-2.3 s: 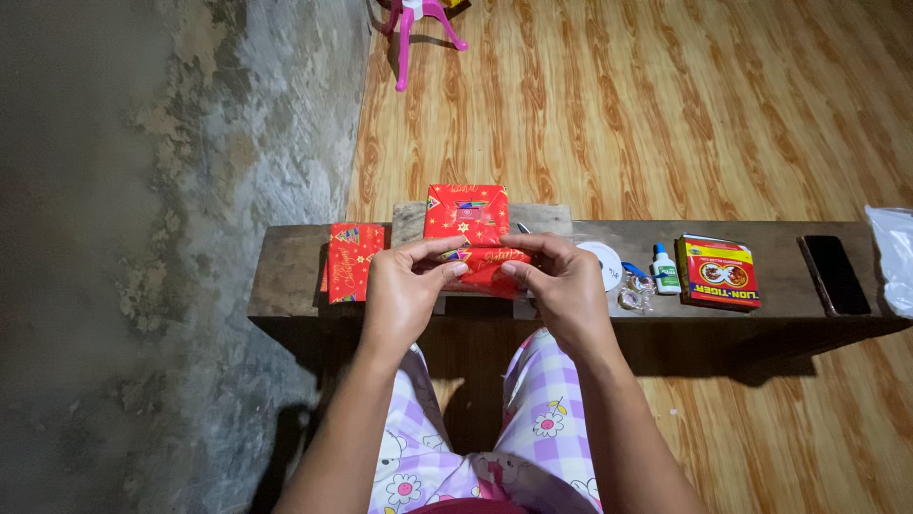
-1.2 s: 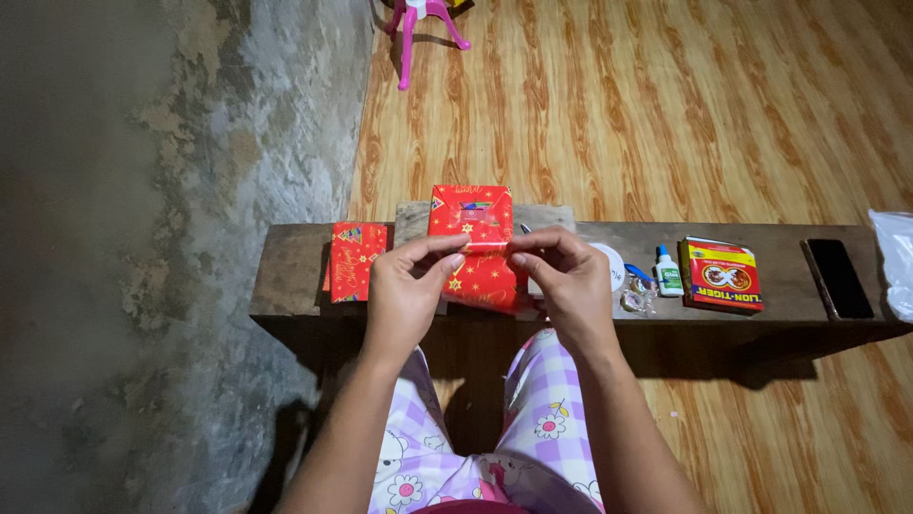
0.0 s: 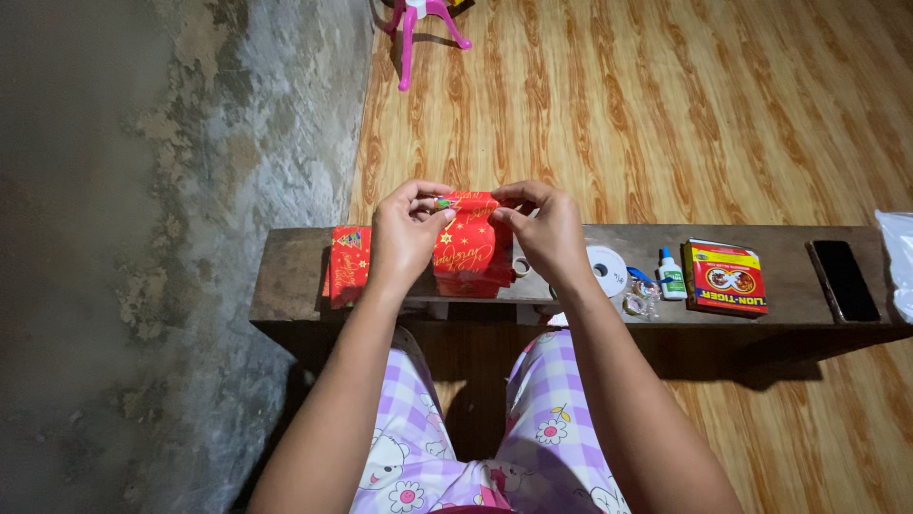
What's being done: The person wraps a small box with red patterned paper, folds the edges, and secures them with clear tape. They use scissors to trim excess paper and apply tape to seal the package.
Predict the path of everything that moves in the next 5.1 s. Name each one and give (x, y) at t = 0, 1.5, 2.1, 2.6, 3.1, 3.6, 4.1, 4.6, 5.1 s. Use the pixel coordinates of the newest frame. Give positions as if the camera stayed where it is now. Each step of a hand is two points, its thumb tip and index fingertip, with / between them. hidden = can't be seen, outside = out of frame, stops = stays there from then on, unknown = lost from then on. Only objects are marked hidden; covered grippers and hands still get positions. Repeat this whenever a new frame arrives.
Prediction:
red patterned wrapping paper piece: (469, 237) (455, 249) (468, 257) (475, 260) (485, 260) (492, 260) (493, 259) (499, 251) (502, 242)
green-handled scissors: hidden (597, 272) (593, 289) (600, 289) (588, 290) (585, 292) (575, 288) (565, 282) (552, 283)
left hand: (455, 211)/(452, 190) (448, 266)/(444, 190) (461, 277)/(464, 194) (469, 277)/(466, 188) (483, 285)/(486, 198) (483, 292)/(488, 200) (486, 288)/(492, 199) (490, 286)/(497, 197) (494, 292)/(499, 201)
right hand: (495, 215)/(495, 197) (610, 304)/(589, 270) (608, 315)/(579, 280) (632, 319)/(591, 281) (622, 331)/(584, 280) (627, 321)/(595, 284) (612, 313)/(587, 282) (598, 303)/(574, 277) (588, 302)/(563, 277)

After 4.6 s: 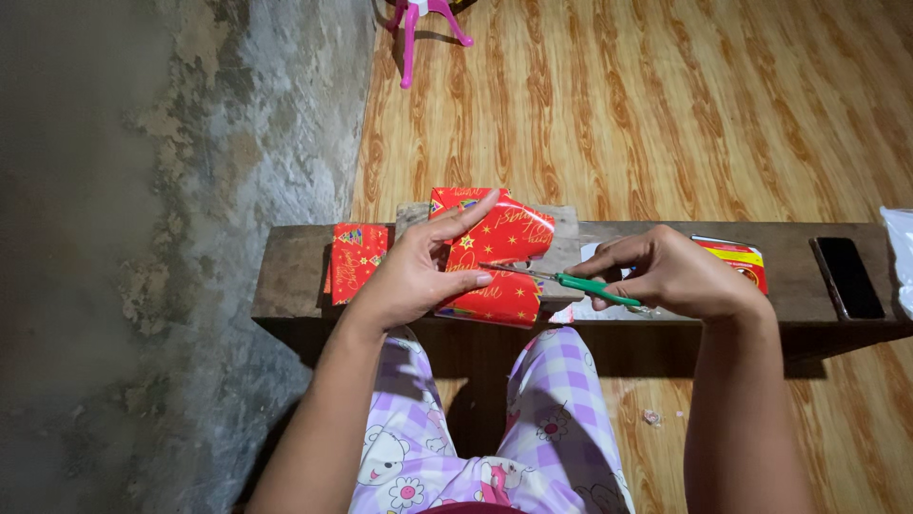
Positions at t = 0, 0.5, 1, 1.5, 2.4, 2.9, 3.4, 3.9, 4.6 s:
red patterned wrapping paper piece: (499, 248) (503, 239) (509, 236) (513, 234) (484, 206) (474, 203) (443, 202) (457, 222) (540, 206)
red patterned wrapping paper piece: hidden hidden hidden (501, 307) (486, 289) (494, 291) (484, 236) (438, 245) (356, 272)
green-handled scissors: (565, 280) (551, 281) (546, 282) (546, 285) (553, 243) (550, 261) stops
left hand: (491, 284)/(498, 194) (495, 289)/(500, 198) (499, 292)/(506, 201) (500, 294)/(504, 205) (477, 277)/(466, 192) (478, 269)/(456, 192) (431, 240)/(423, 201) (431, 255)/(435, 243) (346, 270)/(329, 265)
right hand: (600, 301)/(576, 274) (590, 300)/(564, 274) (581, 299)/(557, 273) (577, 298)/(563, 280) (570, 265)/(566, 263) (508, 302)/(512, 282) (518, 258)/(518, 240) (493, 252)/(488, 216) (564, 213)/(557, 209)

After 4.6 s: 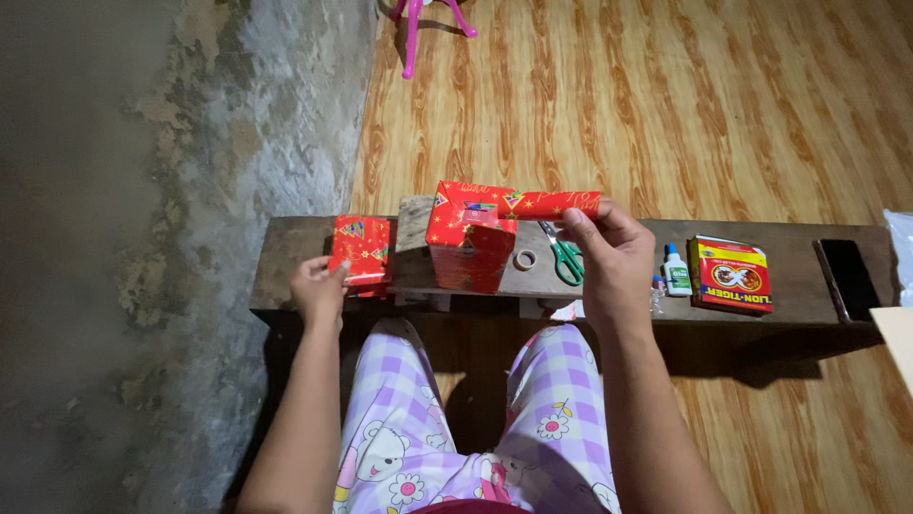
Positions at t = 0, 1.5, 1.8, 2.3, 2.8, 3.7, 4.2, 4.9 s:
red patterned wrapping paper piece: (549, 206) (503, 214) (497, 203) (485, 211) stops
left hand: (347, 264)/(330, 259) (431, 201)/(431, 189) (479, 215)/(467, 151) (464, 208)/(462, 172) (456, 221)/(455, 194) (469, 217)/(465, 190) (461, 214)/(458, 188) (466, 209)/(460, 211)
right hand: (573, 213)/(566, 209) (544, 217)/(540, 210) (524, 210)/(524, 202) (503, 208)/(513, 218) (507, 211)/(513, 213) (510, 203)/(519, 181) (502, 216)/(505, 189) (505, 212)/(510, 211)

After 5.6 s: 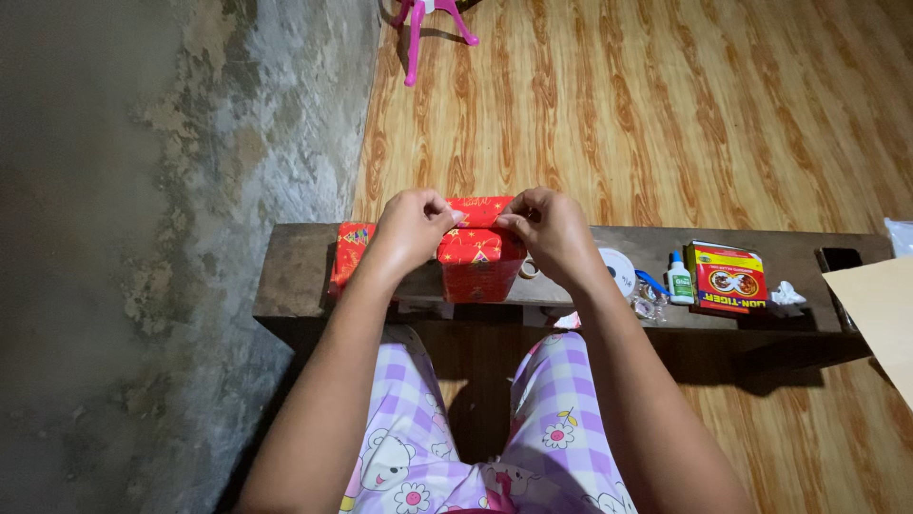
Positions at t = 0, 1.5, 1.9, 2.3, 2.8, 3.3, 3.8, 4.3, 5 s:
left hand: (459, 215)/(446, 219) (456, 199)/(435, 214) (457, 207)/(443, 215) (460, 209)/(449, 206) (457, 214)/(448, 216) (454, 202)/(440, 201) (456, 206)/(450, 210) (451, 217)/(440, 219) (457, 222)/(449, 219)
right hand: (502, 221)/(510, 220) (496, 209)/(509, 211) (492, 217)/(508, 211) (493, 212)/(507, 212) (494, 213)/(507, 211) (503, 201)/(511, 199) (505, 207)/(507, 203) (500, 212)/(507, 211) (491, 225)/(498, 215)

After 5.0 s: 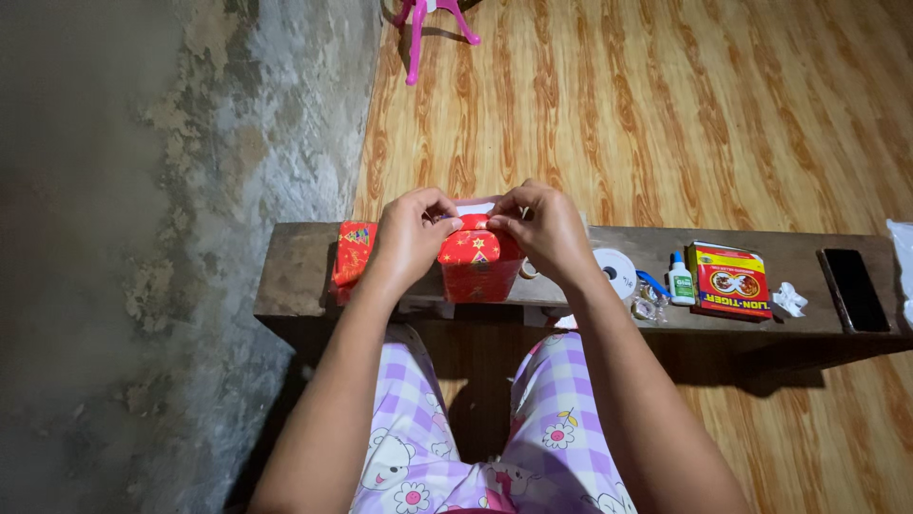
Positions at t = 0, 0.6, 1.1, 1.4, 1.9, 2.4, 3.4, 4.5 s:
left hand: (458, 222)/(451, 218) (452, 217)/(445, 214) (456, 215)/(448, 211) (450, 223)/(443, 216) (462, 218)/(452, 213) (443, 227)/(446, 219) (436, 244)/(443, 243) (432, 261)/(427, 236)
right hand: (493, 225)/(499, 215) (502, 218)/(509, 213) (494, 223)/(497, 211) (498, 216)/(495, 210) (491, 216)/(492, 207) (502, 220)/(494, 214) (510, 233)/(488, 222) (516, 246)/(485, 223)

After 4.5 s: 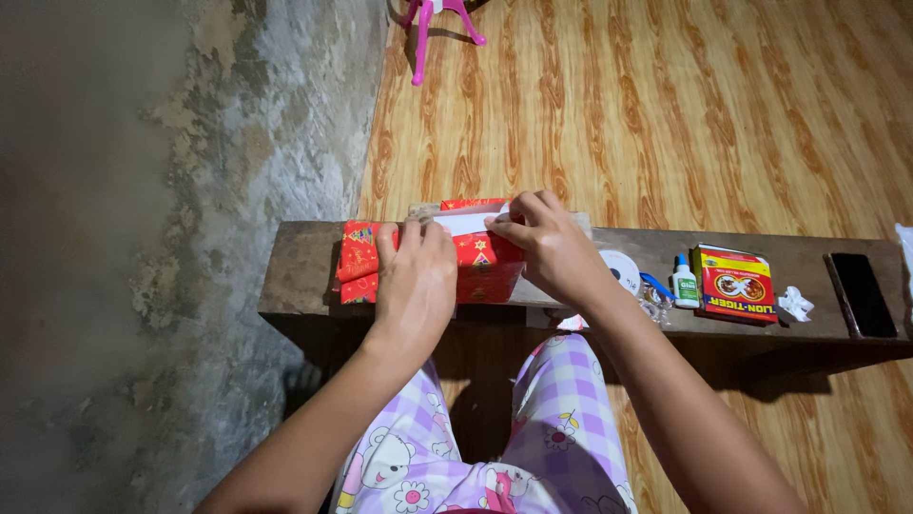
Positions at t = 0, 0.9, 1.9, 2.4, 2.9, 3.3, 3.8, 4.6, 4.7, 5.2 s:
left hand: (440, 261)/(436, 236) (426, 256)/(430, 248) (448, 230)/(448, 218) (447, 245)/(449, 235) (452, 243)/(456, 239) (441, 252)/(447, 248) (454, 252)/(457, 246) (472, 217)/(470, 209) (472, 216)/(471, 211) (462, 214)/(462, 203)
right hand: (524, 247)/(493, 223) (509, 238)/(503, 230) (503, 229)/(494, 219) (503, 229)/(496, 222) (510, 231)/(503, 228) (522, 238)/(502, 225) (506, 234)/(497, 223) (500, 209)/(498, 186) (500, 205)/(500, 178) (500, 213)/(505, 194)

